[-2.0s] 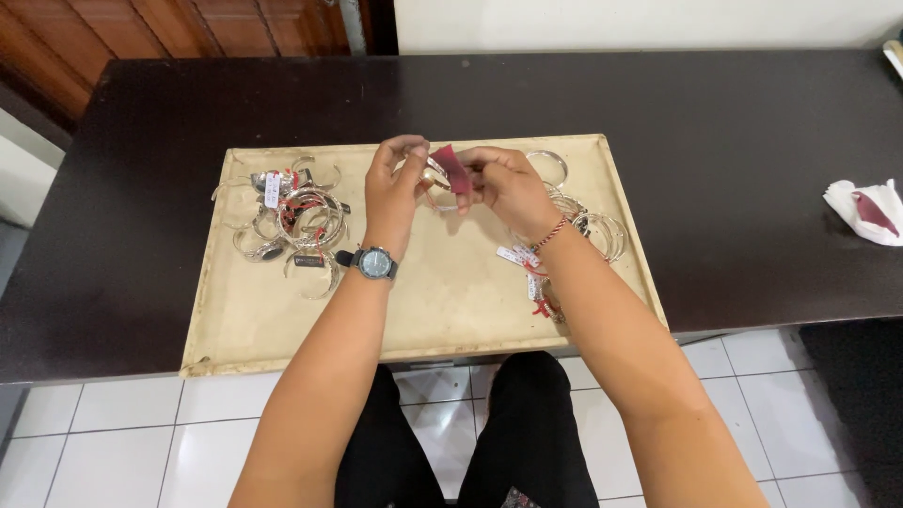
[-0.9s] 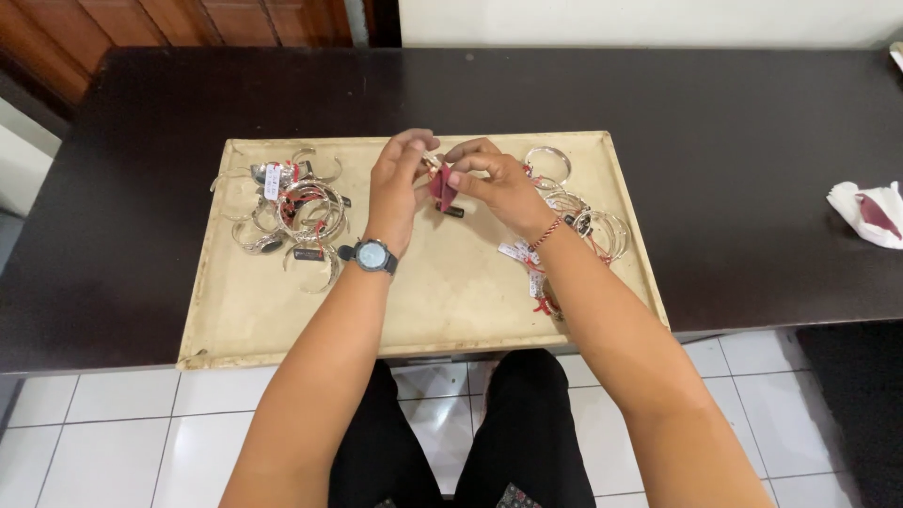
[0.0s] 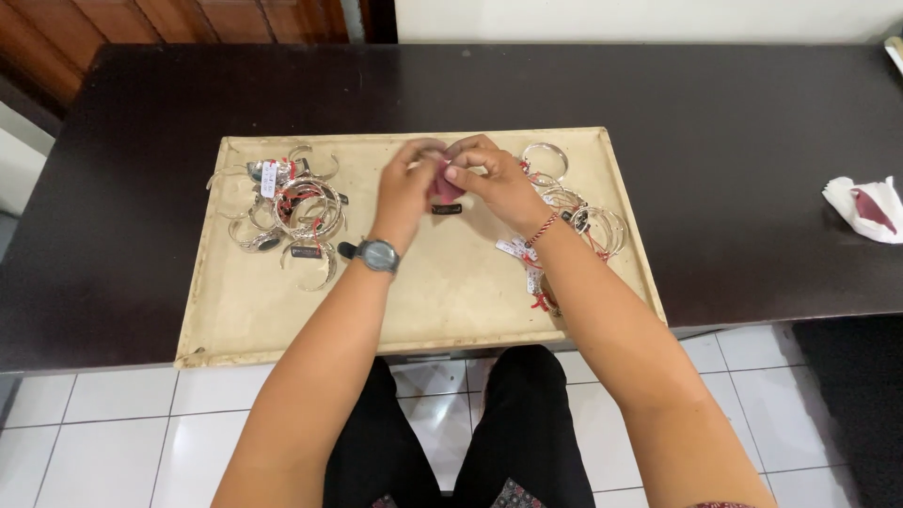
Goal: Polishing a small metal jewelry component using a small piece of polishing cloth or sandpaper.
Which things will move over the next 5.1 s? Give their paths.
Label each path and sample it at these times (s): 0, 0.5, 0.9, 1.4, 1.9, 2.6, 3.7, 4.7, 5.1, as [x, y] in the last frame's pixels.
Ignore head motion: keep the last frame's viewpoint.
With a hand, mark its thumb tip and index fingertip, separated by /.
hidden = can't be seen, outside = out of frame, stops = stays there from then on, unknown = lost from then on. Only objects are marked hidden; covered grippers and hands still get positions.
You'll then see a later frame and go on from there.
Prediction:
left hand: [435, 160]/[443, 147] [442, 156]/[450, 150] [437, 154]/[447, 149] [426, 150]/[439, 144] [428, 143]/[433, 136] [441, 156]/[441, 142] [423, 145]/[436, 140] [424, 143]/[423, 127] [401, 137]/[426, 133]

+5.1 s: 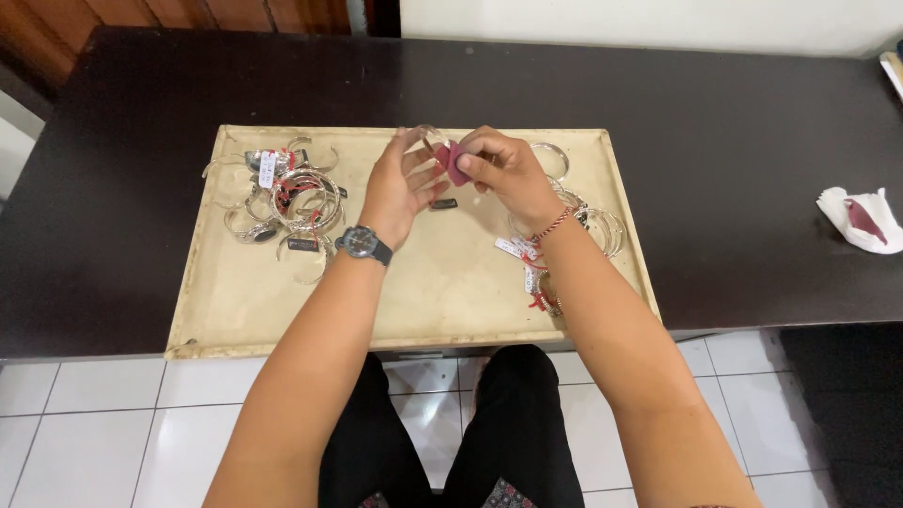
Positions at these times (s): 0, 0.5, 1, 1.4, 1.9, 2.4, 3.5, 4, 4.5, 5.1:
left hand: [404, 131]/[429, 129] [440, 155]/[446, 136] [413, 132]/[433, 127] [412, 131]/[429, 122] [420, 134]/[438, 128] [421, 137]/[438, 131] [415, 131]/[427, 128] [423, 135]/[439, 133] [413, 125]/[441, 133] [428, 131]/[440, 133]

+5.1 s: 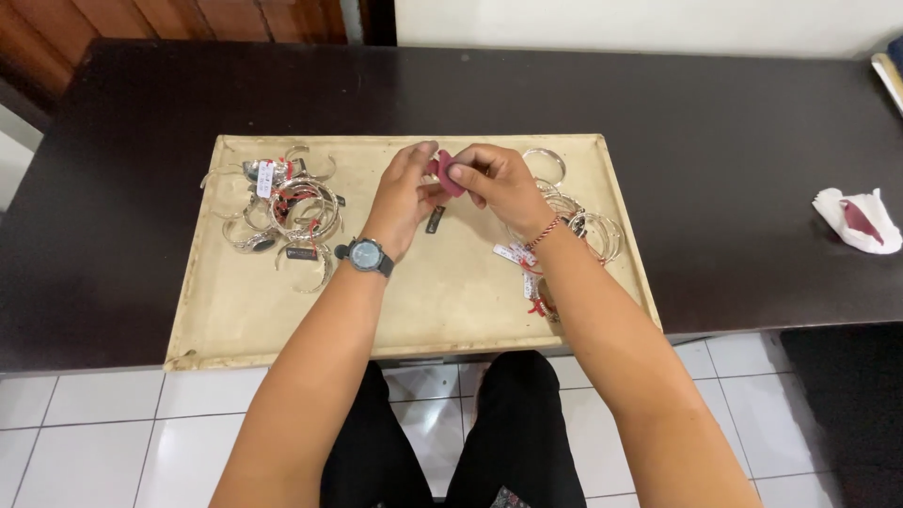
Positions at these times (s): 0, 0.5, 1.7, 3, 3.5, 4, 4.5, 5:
left hand: [426, 141]/[437, 142] [406, 138]/[435, 142] [407, 133]/[439, 142] [401, 132]/[443, 145] [434, 145]/[445, 146] [434, 147]/[434, 139] [412, 140]/[445, 145] [416, 143]/[437, 148]

